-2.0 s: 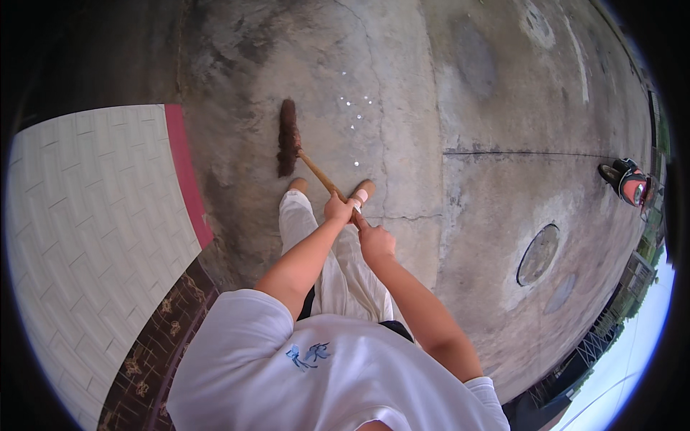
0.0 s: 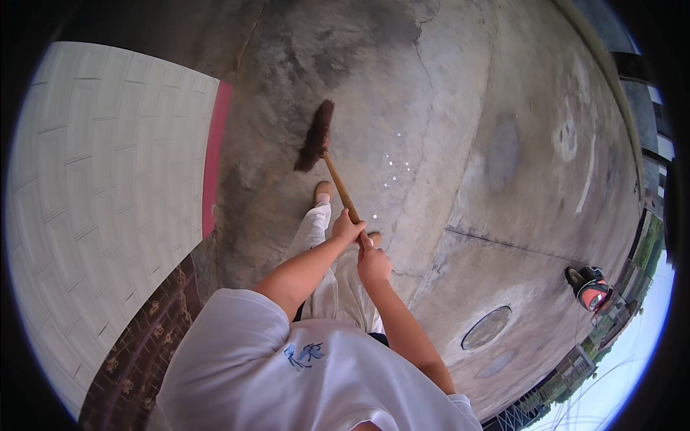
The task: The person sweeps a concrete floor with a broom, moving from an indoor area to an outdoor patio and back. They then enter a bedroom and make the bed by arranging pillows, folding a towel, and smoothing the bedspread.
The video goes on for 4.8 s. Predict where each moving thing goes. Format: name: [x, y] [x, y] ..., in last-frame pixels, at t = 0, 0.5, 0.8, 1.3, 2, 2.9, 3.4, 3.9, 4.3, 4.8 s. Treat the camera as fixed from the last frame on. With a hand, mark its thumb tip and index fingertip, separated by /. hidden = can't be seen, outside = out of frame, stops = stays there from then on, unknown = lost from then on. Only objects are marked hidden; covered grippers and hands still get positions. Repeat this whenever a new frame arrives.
wooden-handled broom with brown bristles: [332, 170] [286, 143] [282, 150] [396, 140] [472, 151] [335, 38] [339, 14] [448, 37] [446, 16] [481, 45]
left hand: [364, 223]/[345, 208] [318, 182]/[309, 178] [321, 174]/[320, 176] [422, 184]/[420, 186] [473, 187]/[471, 191] [370, 80]/[356, 83] [372, 55]/[366, 57] [463, 77]/[459, 80] [457, 54]/[444, 55] [482, 86]/[465, 73]
right hand: [363, 250]/[365, 232] [323, 208]/[320, 194] [327, 193]/[324, 186] [429, 205]/[426, 194] [475, 205]/[475, 198] [374, 75]/[372, 72] [380, 55]/[378, 49] [475, 81]/[472, 79] [469, 59]/[467, 56] [497, 82]/[499, 79]

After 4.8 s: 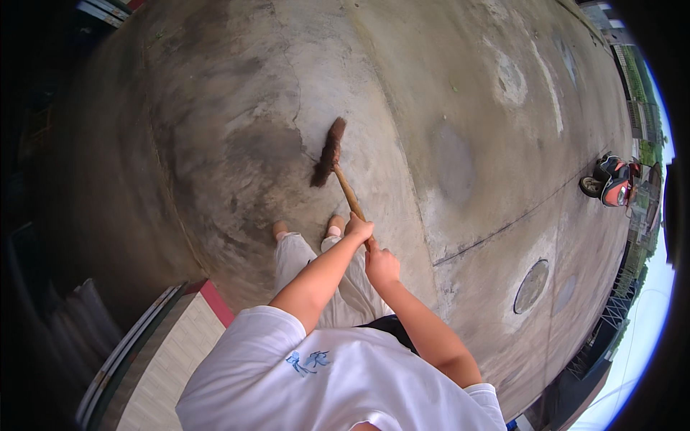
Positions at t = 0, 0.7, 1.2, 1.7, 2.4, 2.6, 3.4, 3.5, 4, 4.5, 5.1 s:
wooden-handled broom with brown bristles: [343, 181] [198, 159] [227, 109] [245, 93] [324, 51] [353, 64] [154, 160] [154, 170] [171, 113] [225, 86] [200, 117]
left hand: [369, 224]/[349, 212] [239, 174]/[234, 176] [265, 137]/[255, 140] [285, 113]/[283, 119] [353, 91]/[340, 90] [381, 105]/[366, 105] [190, 153]/[192, 157] [187, 160]/[190, 164] [206, 116]/[207, 125] [264, 102]/[263, 108] [245, 124]/[244, 133]
right hand: [368, 254]/[371, 242] [232, 186]/[229, 178] [252, 155]/[251, 141] [284, 119]/[283, 112] [350, 95]/[354, 89] [374, 111]/[378, 102] [180, 152]/[179, 150] [176, 160]/[176, 159] [193, 125]/[191, 119] [251, 107]/[252, 103] [246, 131]/[240, 125]

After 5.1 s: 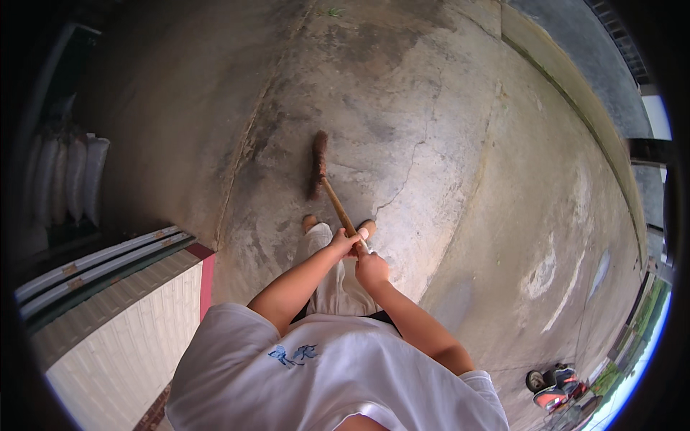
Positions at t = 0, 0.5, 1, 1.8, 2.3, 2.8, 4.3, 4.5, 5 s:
wooden-handled broom with brown bristles: [331, 194] [247, 263] [260, 211] [355, 172] [383, 106] [408, 79] [431, 6] [430, 2] outside
left hand: [360, 236]/[350, 232] [280, 262]/[284, 262] [295, 229]/[296, 230] [386, 199]/[383, 201] [404, 150]/[398, 149] [427, 117]/[418, 119] [450, 30]/[445, 32] [455, 26]/[452, 29] outside/[449, 0]
right hand: [362, 261]/[360, 249] [281, 274]/[279, 271] [292, 250]/[290, 239] [390, 216]/[387, 208] [411, 164]/[410, 152] [435, 118]/[433, 110] [462, 28]/[456, 24] [468, 21]/[462, 18] outside

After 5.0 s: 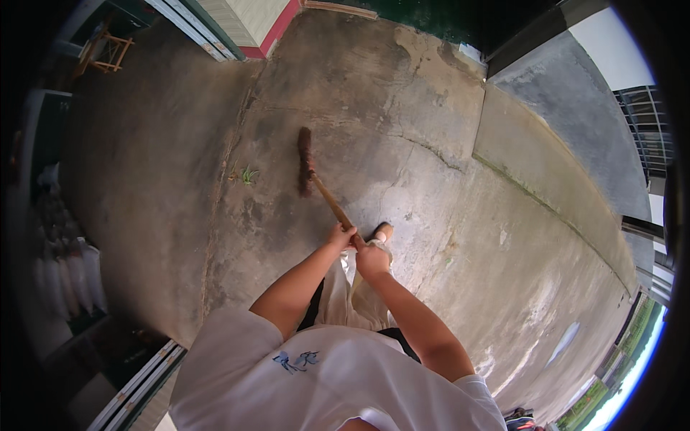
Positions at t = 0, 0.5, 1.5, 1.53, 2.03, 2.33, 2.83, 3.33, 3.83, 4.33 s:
wooden-handled broom with brown bristles: [322, 189] [373, 168] [373, 78] [370, 74] [282, 65] [293, 73] [276, 46] [247, 51] [185, 54] [176, 65]
left hand: [356, 228]/[353, 227] [409, 203]/[403, 204] [401, 100]/[402, 104] [399, 97]/[400, 101] [327, 70]/[328, 74] [331, 70]/[336, 72] [317, 35]/[322, 39] [279, 32]/[283, 35] [209, 47]/[213, 43] [197, 52]/[199, 51]
right hand: [361, 252]/[358, 236] [418, 217]/[414, 209] [404, 101]/[404, 98] [402, 97]/[401, 94] [333, 73]/[329, 69] [335, 57]/[332, 58] [323, 23]/[320, 25] [272, 18]/[273, 19] [209, 39]/[207, 36] [188, 53]/[197, 52]

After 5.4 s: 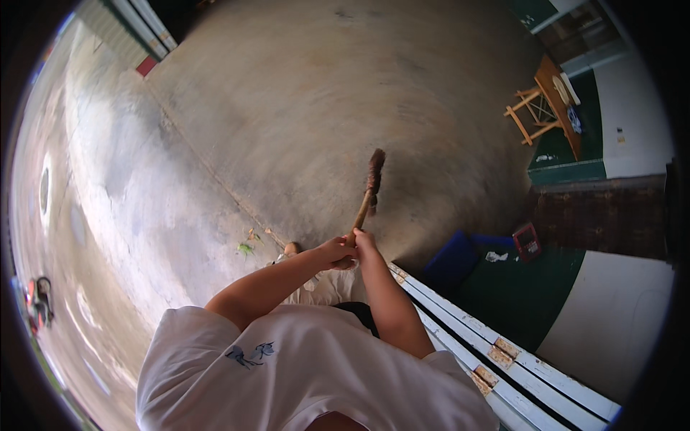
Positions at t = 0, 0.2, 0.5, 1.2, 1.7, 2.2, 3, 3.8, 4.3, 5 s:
wooden-handled broom with brown bristles: [365, 203] [413, 200] [432, 198] [414, 137] [394, 101] [380, 53] [422, 35] [448, 19] [463, 5] [473, 11]
left hand: [356, 253]/[356, 246] [397, 238]/[395, 231] [413, 229]/[410, 221] [410, 174]/[403, 164] [389, 119]/[378, 114] [391, 77]/[379, 71] [433, 44]/[423, 40] [448, 21]/[441, 18] [471, 7]/[464, 4] [485, 18]/[484, 23]
right hand: [351, 228]/[348, 230] [389, 217]/[387, 216] [409, 210]/[406, 211] [390, 164]/[398, 160] [379, 119]/[381, 120] [374, 80]/[376, 85] [416, 47]/[414, 52] [438, 25]/[437, 26] [458, 14]/[457, 17] [482, 19]/[481, 20]

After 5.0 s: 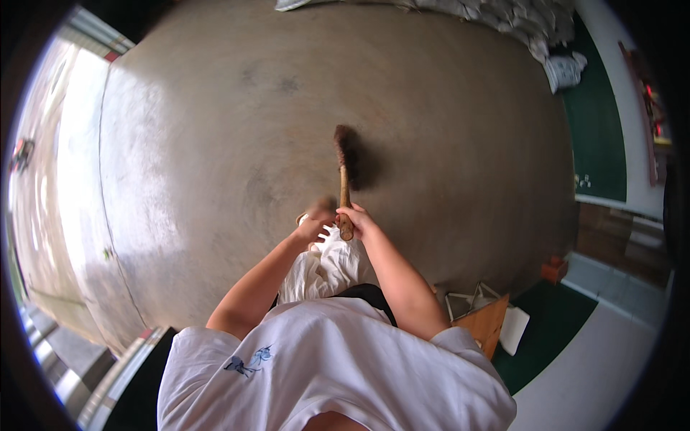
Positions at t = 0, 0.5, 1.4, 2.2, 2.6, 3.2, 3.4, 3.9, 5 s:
wooden-handled broom with brown bristles: [344, 179] [305, 213] [443, 177] [513, 171] [539, 198] [550, 205] [566, 200] [568, 202] [586, 216]
left hand: [331, 219]/[332, 220] [344, 221]/[350, 226] [465, 199]/[460, 201] [520, 201]/[512, 197] [546, 224]/[537, 221] [555, 222]/[551, 221] [568, 224]/[565, 222] [565, 229]/[562, 226] [582, 228]/[580, 228]
right hand: [340, 210]/[341, 208] [360, 243]/[360, 232] [486, 214]/[479, 206] [531, 211]/[529, 205] [552, 231]/[552, 229] [566, 228]/[565, 226] [574, 229]/[573, 227] [576, 233]/[575, 231] [593, 233]/[592, 232]

